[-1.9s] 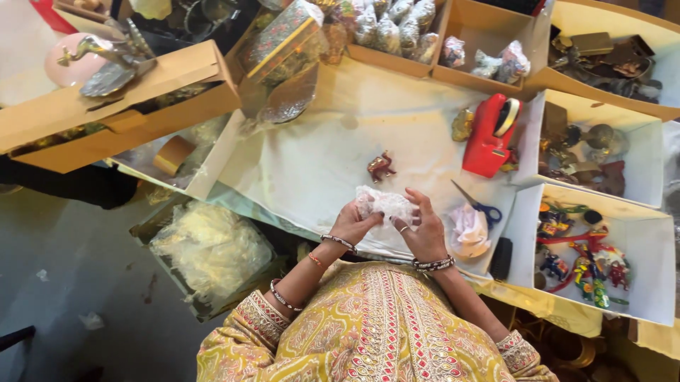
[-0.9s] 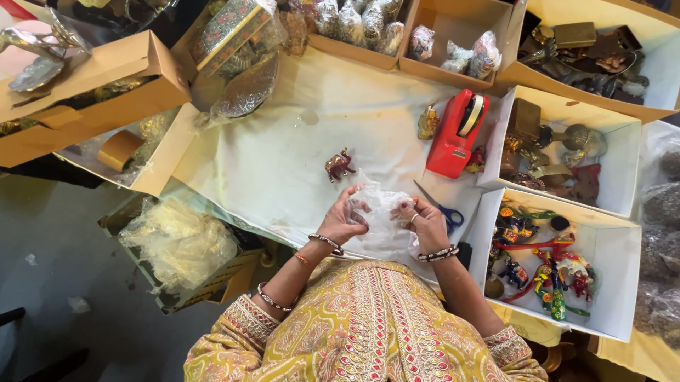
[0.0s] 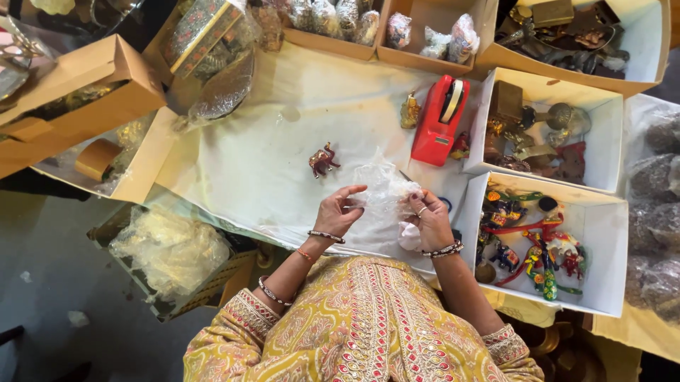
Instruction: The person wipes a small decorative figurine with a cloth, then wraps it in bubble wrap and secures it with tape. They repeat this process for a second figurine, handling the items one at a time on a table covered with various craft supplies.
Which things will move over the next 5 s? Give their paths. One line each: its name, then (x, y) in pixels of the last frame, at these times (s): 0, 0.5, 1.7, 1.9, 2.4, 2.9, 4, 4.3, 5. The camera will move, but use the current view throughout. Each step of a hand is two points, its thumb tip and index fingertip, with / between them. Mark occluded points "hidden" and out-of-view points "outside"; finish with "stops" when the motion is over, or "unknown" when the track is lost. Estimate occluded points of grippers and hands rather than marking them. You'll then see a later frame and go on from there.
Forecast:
clear plastic wrap sheet: (382, 191) (374, 180) (358, 186) (355, 189) (348, 192) (349, 199) (355, 205) (353, 198) (360, 203)
left hand: (362, 209)/(365, 188) (347, 189)/(340, 178) (338, 184)/(337, 182) (347, 193)/(346, 190) (346, 187)/(347, 174) (352, 199)/(348, 191) (344, 202)/(346, 194) (349, 198)/(349, 183) (354, 206)/(345, 203)
right hand: (414, 195)/(409, 195) (388, 198)/(383, 184) (361, 201)/(381, 170) (355, 199)/(363, 177) (351, 200)/(353, 183) (360, 190)/(366, 184) (373, 190)/(371, 184) (373, 184)/(370, 186) (385, 181)/(382, 187)

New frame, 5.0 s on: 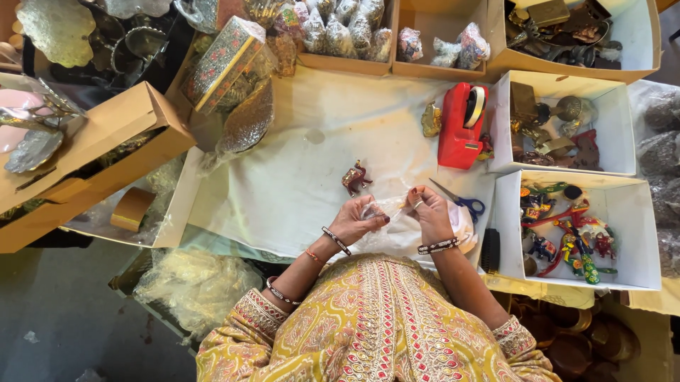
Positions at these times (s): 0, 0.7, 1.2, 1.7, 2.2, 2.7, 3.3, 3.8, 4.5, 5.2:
clear plastic wrap sheet: (391, 215) (383, 188) (381, 207) (377, 212) (401, 208) (390, 212) (390, 213) (384, 218) (377, 220) (387, 216)
left hand: (387, 219)/(377, 217) (389, 204)/(384, 197) (376, 201)/(373, 196) (360, 189)/(357, 192) (278, 169)/(271, 166) (242, 184)/(243, 184) (215, 185)/(210, 188) (173, 196)/(175, 195) (185, 198)/(178, 197) (170, 194)/(166, 194)
right hand: (413, 190)/(410, 197) (399, 197)/(396, 197) (387, 211)/(387, 205) (390, 209)/(389, 201) (427, 200)/(430, 198) (416, 204)/(420, 204) (414, 204)/(417, 203) (409, 208)/(412, 206) (401, 209)/(405, 209) (412, 208)/(416, 206)

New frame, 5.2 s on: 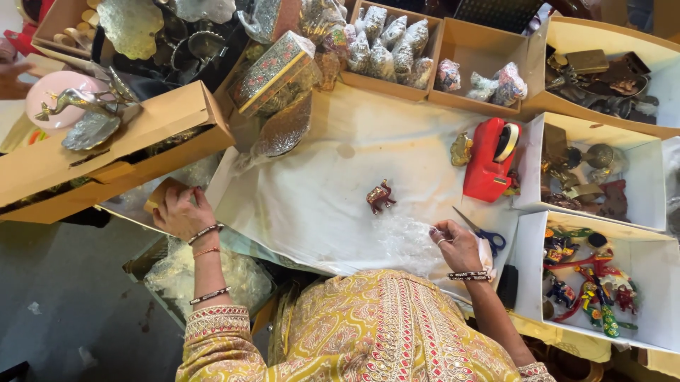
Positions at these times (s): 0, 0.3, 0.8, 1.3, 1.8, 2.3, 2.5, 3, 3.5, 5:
clear plastic wrap sheet: (405, 238) (403, 240) (402, 238) (409, 233) (403, 229) (421, 229) (414, 222) (415, 227) (404, 232) (402, 239)
left hand: (198, 190)/(194, 189) (205, 192)/(202, 193) (207, 199)/(205, 193) (224, 194)/(224, 190) (380, 214)/(360, 184) (387, 233)/(390, 216) (391, 217)/(384, 205) (381, 229)/(381, 212) (396, 228)/(398, 217) (395, 217)/(390, 213)
right hand: (432, 232)/(435, 232) (428, 233)/(431, 232) (426, 235)/(429, 234) (439, 229)/(438, 228) (439, 220)/(433, 222) (460, 216)/(452, 219) (451, 216)/(447, 218) (459, 218)/(455, 218) (401, 250)/(415, 214) (424, 232)/(422, 226)

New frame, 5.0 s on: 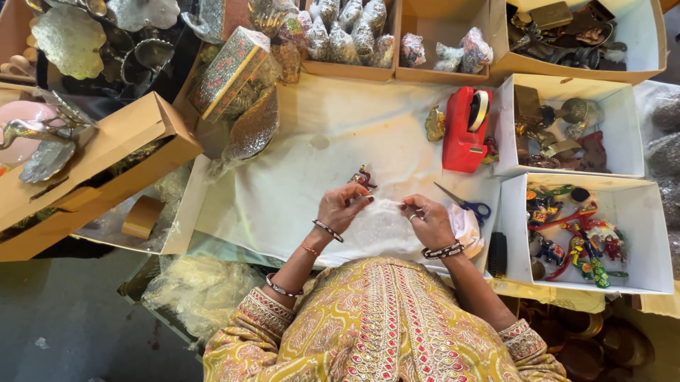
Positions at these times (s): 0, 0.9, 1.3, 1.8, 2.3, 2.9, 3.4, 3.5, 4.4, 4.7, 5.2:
clear plastic wrap sheet: (381, 220) (379, 208) (382, 213) (388, 208) (386, 209) (391, 212) (395, 211) (396, 211) (386, 213) (383, 213) (389, 214)
left hand: (371, 199)/(366, 196) (351, 179)/(355, 184) (378, 196)/(382, 198) (369, 195)/(371, 197) (372, 196)/(372, 196) (383, 197)/(378, 199) (382, 200)/(378, 184) (376, 202)/(376, 199) (378, 203)/(380, 194) (376, 196)/(374, 195) (376, 200)/(375, 202)
right hand: (404, 210)/(401, 204) (409, 202)/(404, 205) (388, 219)/(386, 199) (404, 201)/(406, 202) (398, 210)/(395, 207) (402, 203)/(402, 201) (419, 191)/(413, 194) (426, 188)/(419, 191) (392, 208)/(394, 201) (389, 210)/(395, 205) (419, 201)/(414, 196)

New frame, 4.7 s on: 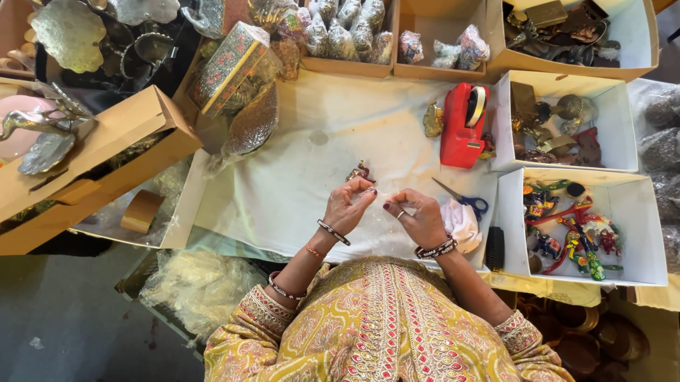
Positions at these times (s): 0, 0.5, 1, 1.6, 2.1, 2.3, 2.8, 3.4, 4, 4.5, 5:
clear plastic wrap sheet: (380, 210) (387, 212) (348, 203) (332, 191) (317, 192) (320, 193) (311, 200) (287, 208) (282, 206) (308, 201) (367, 208)
blue-handled scissors: (462, 198) (462, 198) (459, 198) (476, 204) (486, 172) (454, 184) (321, 204) (289, 205) (342, 212) (428, 200) (435, 197)
left hand: (373, 192)/(371, 192) (374, 198)/(373, 199) (346, 192)/(346, 192) (327, 183)/(325, 183) (318, 184)/(317, 184) (319, 186)/(319, 184) (311, 194)/(314, 192) (290, 206)/(292, 204) (275, 197)/(276, 195) (306, 196)/(307, 193) (360, 204)/(363, 201)
right hand: (387, 207)/(392, 202) (416, 198)/(411, 193) (475, 215)/(474, 198) (487, 219)/(495, 199) (484, 197)/(503, 172) (444, 204)/(455, 173) (350, 229)/(342, 199) (327, 216)/(313, 194) (367, 229)/(365, 206) (444, 205)/(456, 185) (378, 216)/(375, 211)

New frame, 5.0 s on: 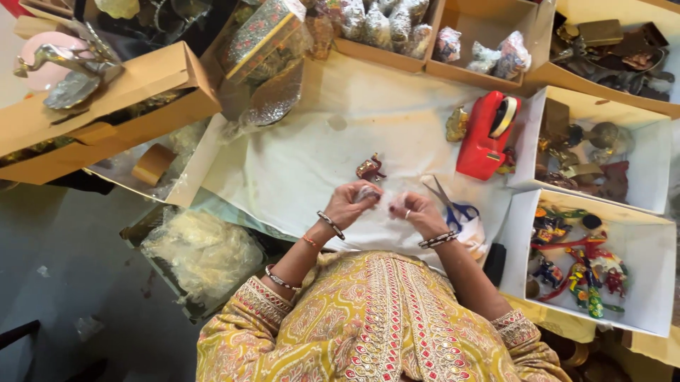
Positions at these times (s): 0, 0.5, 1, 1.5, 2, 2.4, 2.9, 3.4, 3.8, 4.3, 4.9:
clear plastic wrap sheet: (382, 202) (403, 202) (405, 213) (359, 197) (358, 198) (359, 195) (361, 170) (371, 178) (363, 178) (374, 178) (357, 175)
maroon elephant figurine: (370, 169) (370, 169) (370, 169) (370, 169) (379, 178) (407, 179) (437, 189) (448, 189) stops
left hand: (377, 197)/(381, 194) (369, 191)/(368, 189) (387, 220)/(383, 188) (327, 191)/(312, 168) (362, 226)/(365, 195) (360, 225)/(366, 197) (373, 186)/(372, 155) (373, 203)/(372, 164) (334, 173)/(326, 148) (360, 204)/(365, 183) (373, 210)/(371, 191)
right hand: (392, 212)/(389, 206) (443, 203)/(439, 204) (442, 202)/(437, 202) (399, 190)/(397, 186) (374, 189)/(379, 165) (402, 190)/(413, 172) (432, 197)/(449, 184) (382, 204)/(390, 180) (388, 203)/(399, 178) (389, 204)/(401, 179) (380, 188)/(379, 180)

